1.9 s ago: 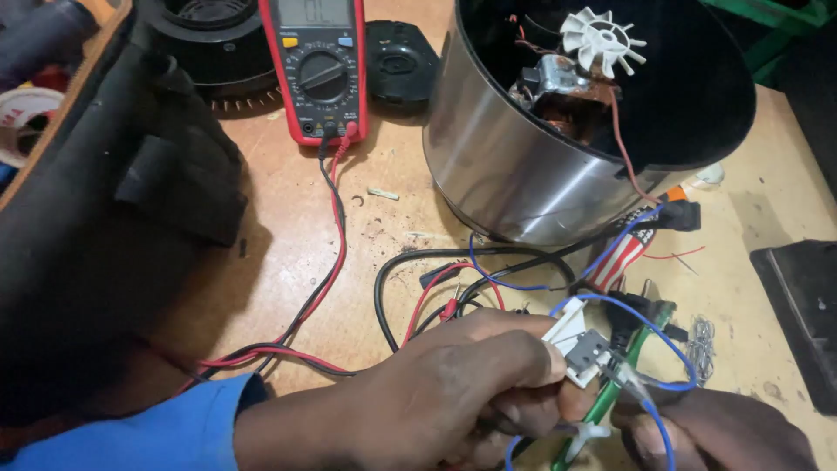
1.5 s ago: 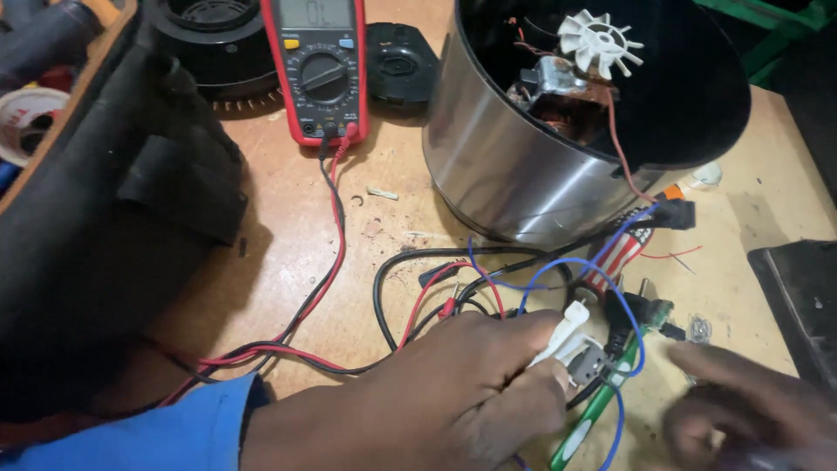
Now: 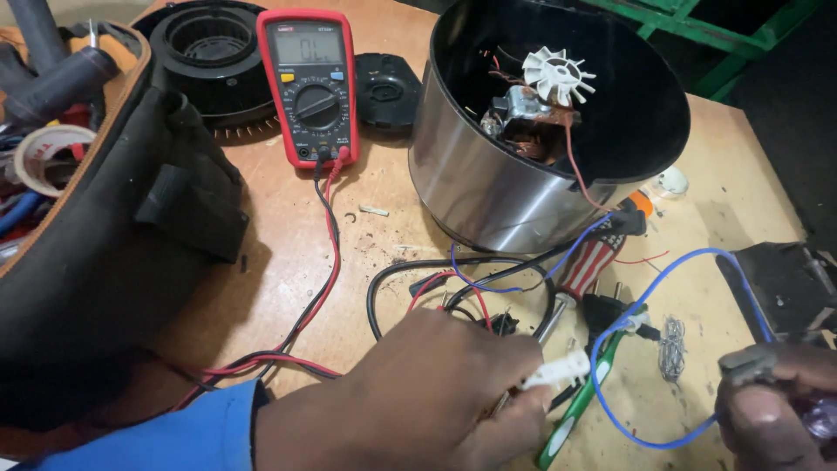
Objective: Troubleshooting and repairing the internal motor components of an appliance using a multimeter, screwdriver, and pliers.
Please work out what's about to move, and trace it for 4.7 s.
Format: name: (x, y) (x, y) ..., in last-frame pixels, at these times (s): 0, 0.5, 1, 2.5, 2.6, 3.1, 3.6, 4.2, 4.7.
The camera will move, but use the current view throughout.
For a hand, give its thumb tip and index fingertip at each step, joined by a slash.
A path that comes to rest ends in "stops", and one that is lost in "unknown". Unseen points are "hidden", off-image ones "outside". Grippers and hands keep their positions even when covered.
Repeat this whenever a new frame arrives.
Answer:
white plastic switch bracket: (557, 370) (553, 368) (559, 407) stops
grey microswitch with blue wires: (748, 364) (664, 346) (698, 345) (626, 331) (622, 334) (609, 340) (614, 334) (615, 342) (636, 347)
small black switch holder: (502, 323) (502, 323) hidden (504, 331) (506, 330) (520, 329) (537, 329) (561, 347) (581, 346)
clear-handled tester screwdriver: (819, 419) (767, 398) (790, 421) (744, 391) (738, 394) (722, 394) (725, 391) (732, 401) (750, 378)
left hand: (542, 401)/(495, 396) (550, 401)/(497, 393) (549, 390)/(490, 397) (497, 351)/(489, 329) (494, 352)/(493, 328) (502, 336)/(494, 330) (539, 311)/(539, 313) (554, 315)/(552, 328) (563, 333)/(582, 311)
right hand: (755, 407)/(721, 374) (678, 361)/(693, 347) (709, 358)/(711, 345) (660, 364)/(669, 339) (655, 366)/(666, 339) (645, 362)/(650, 337) (648, 357)/(656, 334) (652, 362)/(657, 336) (672, 378)/(655, 350)

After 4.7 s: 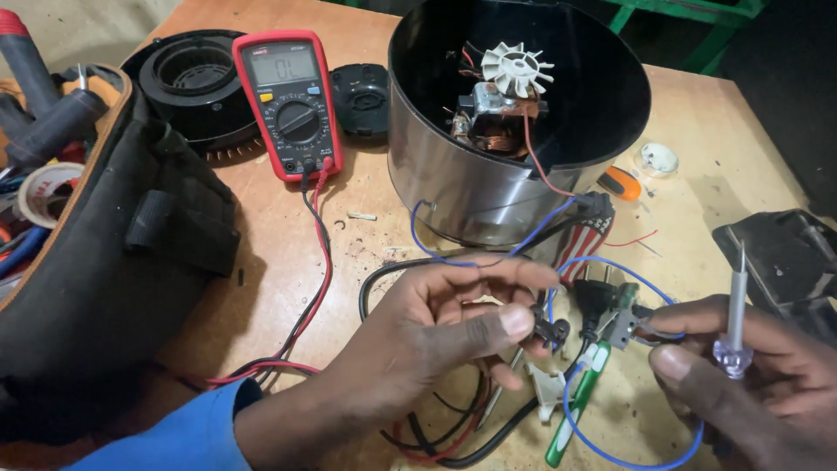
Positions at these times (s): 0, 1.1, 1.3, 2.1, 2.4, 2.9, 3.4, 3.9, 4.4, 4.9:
grey microswitch with blue wires: (621, 328) (619, 340) (617, 344) (600, 361) (596, 363) (609, 350) (627, 340) (589, 374) (573, 375) (568, 381)
small black switch holder: (549, 330) (558, 317) (562, 320) (570, 337) (569, 340) (565, 345) (561, 346) (556, 358) (552, 346) (557, 353)
clear-handled tester screwdriver: (734, 351) (728, 360) (726, 364) (713, 374) (710, 374) (719, 366) (734, 359) (685, 385) (655, 397) (650, 407)
left hand: (527, 318)/(552, 296) (535, 322)/(541, 310) (540, 334)/(545, 312) (553, 367)/(551, 336) (549, 370)/(563, 307) (551, 375)/(578, 318) (552, 386)/(572, 319) (551, 374)/(552, 336) (534, 370)/(537, 355) (539, 375)/(536, 366)
right hand: (657, 357)/(640, 330) (657, 364)/(647, 334) (654, 370)/(643, 340) (638, 381)/(630, 349) (639, 384)/(627, 351) (657, 372)/(634, 336) (674, 364)/(653, 334) (628, 395)/(612, 377) (588, 389)/(583, 416) (585, 401)/(583, 430)

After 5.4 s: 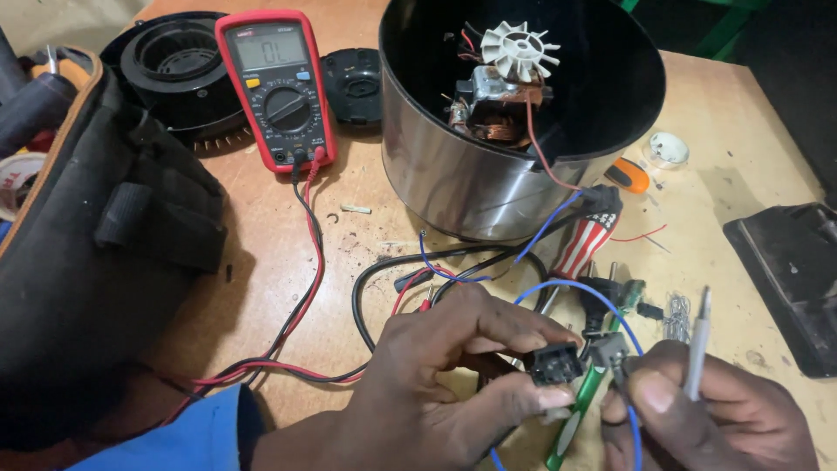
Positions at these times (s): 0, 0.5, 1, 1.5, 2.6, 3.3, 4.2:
grey microswitch with blue wires: (608, 351) (565, 368) (563, 388) (556, 375) (560, 356) (528, 309) (488, 393)
small black switch holder: (556, 362) (547, 353) (559, 366) (553, 354) (542, 347) (515, 296) (455, 395)
clear-handled tester screwdriver: (694, 373) (651, 396) (640, 423) (630, 427) (653, 390) (657, 391) outside
left hand: (562, 397)/(526, 350) (545, 378)/(530, 344) (540, 391)/(530, 367) (554, 394)/(537, 355) (545, 385)/(556, 334) (506, 335)/(482, 307) (496, 415)/(481, 390)
right hand: (630, 381)/(607, 420) (591, 395)/(574, 439) (570, 413)/(584, 453) (560, 400)/(551, 424) (581, 373)/(583, 367) (572, 356)/(572, 349) (810, 263)/(815, 234)

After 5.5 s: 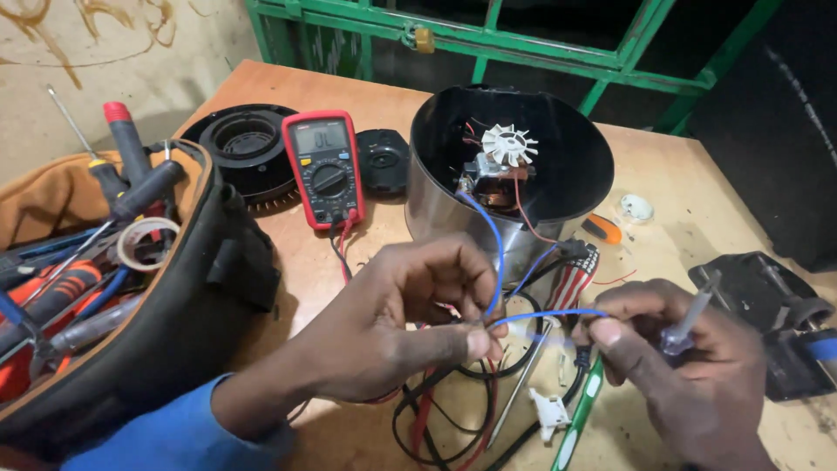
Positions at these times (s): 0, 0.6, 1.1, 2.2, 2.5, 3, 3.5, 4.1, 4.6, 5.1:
grey microswitch with blue wires: (476, 331) (465, 346) (461, 342) (468, 368) (479, 391) (482, 385) (467, 380) (477, 392) (479, 392) (505, 413)
small black switch holder: hidden (453, 335) (445, 331) (445, 353) (453, 367) (456, 372) (448, 375) (460, 383) (461, 382) hidden
clear-handled tester screwdriver: (677, 338) (680, 287) (671, 291) (732, 318) (757, 337) (736, 309) (712, 281) (730, 270) (735, 273) (705, 289)
left hand: (495, 345)/(488, 310) (479, 352)/(488, 320) (473, 344)/(481, 319) (484, 361)/(485, 360) (496, 373)/(490, 384) (500, 378)/(496, 382) (491, 380)/(492, 375) (497, 408)/(514, 355) (498, 407)/(519, 355) (496, 429)/(504, 429)
right hand: (597, 323)/(592, 321) (626, 270)/(627, 292) (626, 270)/(616, 296) (641, 311)/(629, 290) (673, 319)/(646, 305) (634, 308)/(652, 272) (667, 282)/(644, 241) (691, 260)/(663, 238) (685, 254)/(661, 235) (650, 274)/(639, 284)

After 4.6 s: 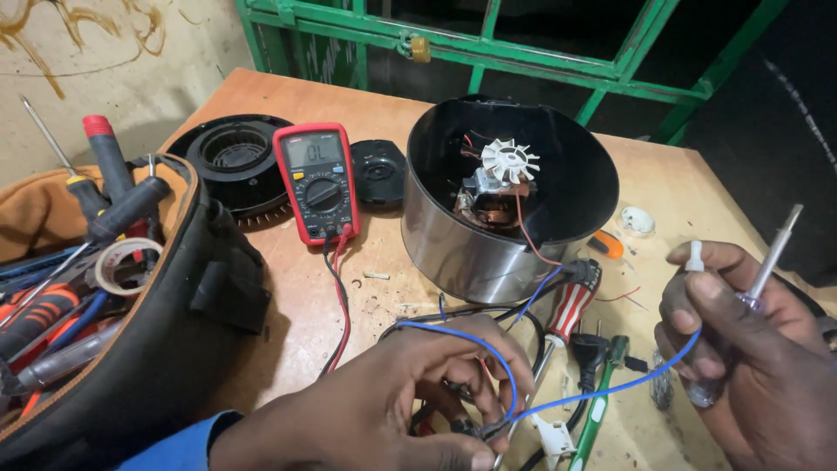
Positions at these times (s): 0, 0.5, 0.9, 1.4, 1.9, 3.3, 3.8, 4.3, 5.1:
grey microswitch with blue wires: (481, 432) (510, 456) (494, 449) (459, 438) (467, 421) hidden hidden (464, 368) (426, 348)
clear-handled tester screwdriver: (751, 301) (719, 318) (724, 298) (670, 269) (632, 271) (637, 140) (767, 73) (805, 78) (719, 137)
black power cord with brown lead: (527, 237) (527, 237) (527, 237) (527, 237) (537, 245) (570, 156) (652, 60) (683, 95) (623, 162)
left hand: (504, 459)/(526, 396) outside outside outside outside unknown
right hand: (697, 280)/(671, 258) (661, 300)/(648, 310) (667, 260)/(620, 277) (600, 242)/(582, 262) (546, 280)/(544, 289) (577, 155)/(590, 164) (672, 60)/(688, 73) (691, 96)/(698, 114) (625, 163)/(639, 175)

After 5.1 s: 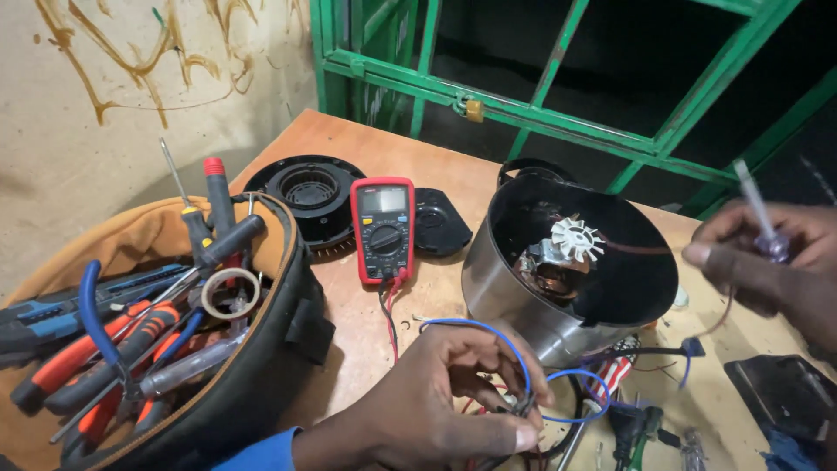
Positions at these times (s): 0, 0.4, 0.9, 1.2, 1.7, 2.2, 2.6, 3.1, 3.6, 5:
grey microswitch with blue wires: (521, 412) (504, 359) (478, 266) (475, 105) (486, 97) (504, 108) (504, 113) (507, 117) (468, 126) (497, 151)
clear-handled tester screwdriver: (773, 243) (826, 216) (776, 312) (706, 144) (561, 170) (560, 164) (560, 169) (605, 140) (641, 167) (677, 157)
black power cord with brown lead: (680, 251) (730, 203) (675, 312) (638, 241) stops
black rotary switch with red wires: hidden hidden hidden hidden hidden hidden (536, 191) (545, 171) (573, 194) (654, 188)
left hand: (541, 427)/(540, 402) (516, 368)/(503, 343) (491, 271)/(479, 267) (486, 105)/(470, 115) (495, 96)/(484, 97) (515, 108)/(506, 109) (512, 113)/(505, 115) (519, 118)/(510, 116) (468, 115)/(468, 122) (528, 152)/(524, 149)
right hand: (682, 252)/(693, 264) (734, 204)/(749, 218) (710, 326)/(683, 329) (650, 140)/(653, 180) (528, 190)/(523, 203) (521, 183)/(518, 189) (529, 191)/(531, 197) (562, 160)/(565, 166) (595, 190)/(594, 187) (681, 159)/(647, 188)

